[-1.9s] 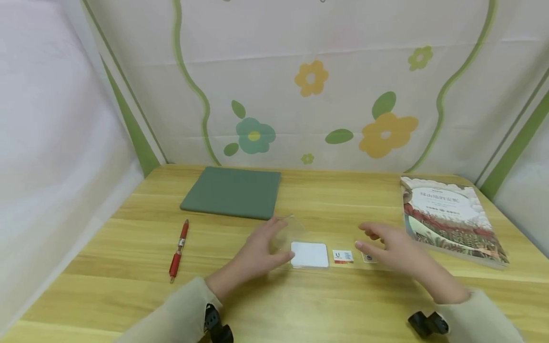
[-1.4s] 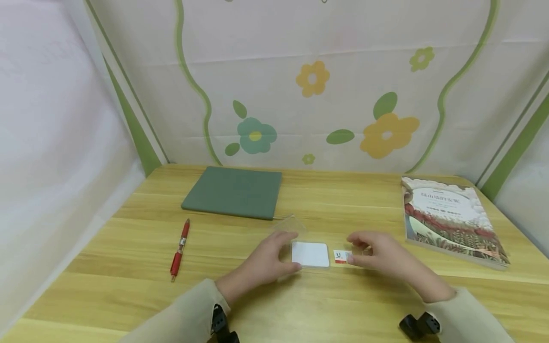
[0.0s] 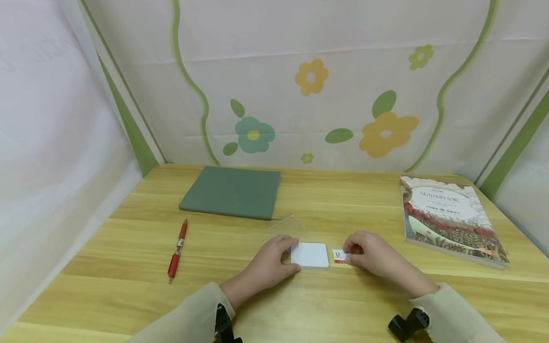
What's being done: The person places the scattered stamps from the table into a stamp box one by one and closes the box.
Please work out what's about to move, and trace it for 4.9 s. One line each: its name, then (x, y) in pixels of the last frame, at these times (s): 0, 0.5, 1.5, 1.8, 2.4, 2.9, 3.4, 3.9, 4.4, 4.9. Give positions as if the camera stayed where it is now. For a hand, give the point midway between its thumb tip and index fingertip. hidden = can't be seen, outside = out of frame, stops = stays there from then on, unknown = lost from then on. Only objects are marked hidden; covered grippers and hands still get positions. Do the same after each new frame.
white stamp with red stripe: (341, 256) (341, 255) (335, 251) (322, 251) (303, 256) stops
right hand: (346, 258) (347, 258) (340, 249) (328, 248) (309, 255) (307, 257) (306, 257) (306, 258) (307, 255) (323, 238)

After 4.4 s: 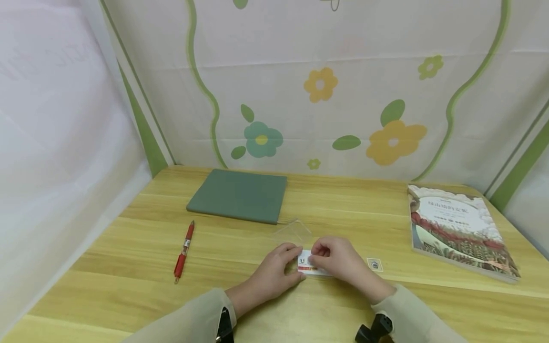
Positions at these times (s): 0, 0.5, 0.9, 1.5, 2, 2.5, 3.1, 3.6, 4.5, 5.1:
small tan stamp: (375, 265) (375, 265) (375, 265) (375, 265) (375, 265) (375, 265) (376, 265) (371, 264) (344, 257) (328, 260)
right hand: (311, 260) (328, 243) (348, 242) (373, 257) (377, 264) (378, 267) (380, 267) (376, 264) (348, 257) (331, 259)

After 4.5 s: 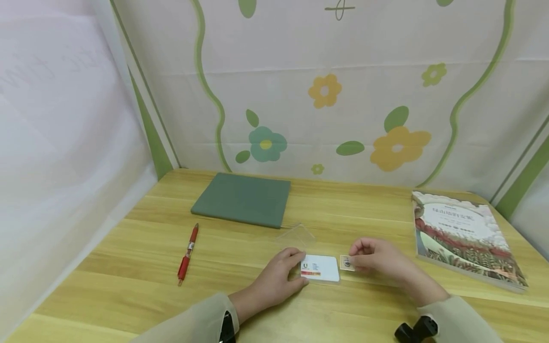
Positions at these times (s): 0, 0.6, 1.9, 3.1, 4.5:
small tan stamp: (347, 262) (331, 265) (327, 269) stops
left hand: (307, 269) (307, 269) (307, 269) (285, 246) (287, 248)
right hand: (351, 261) (334, 263) (330, 267) (315, 233) (307, 238)

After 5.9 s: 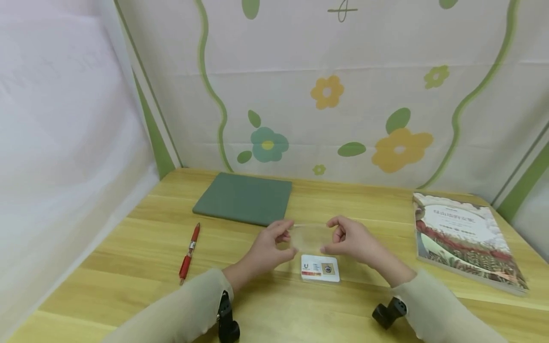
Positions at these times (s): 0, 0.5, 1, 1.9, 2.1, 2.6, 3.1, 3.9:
clear plastic box lid: (311, 237) (320, 255) (320, 265) stops
left hand: (296, 237) (305, 252) (307, 263) (306, 266) (307, 266) (308, 268) (303, 249) (305, 204)
right hand: (325, 240) (334, 259) (335, 272) (332, 275) (332, 274) (331, 274) (349, 252) (337, 210)

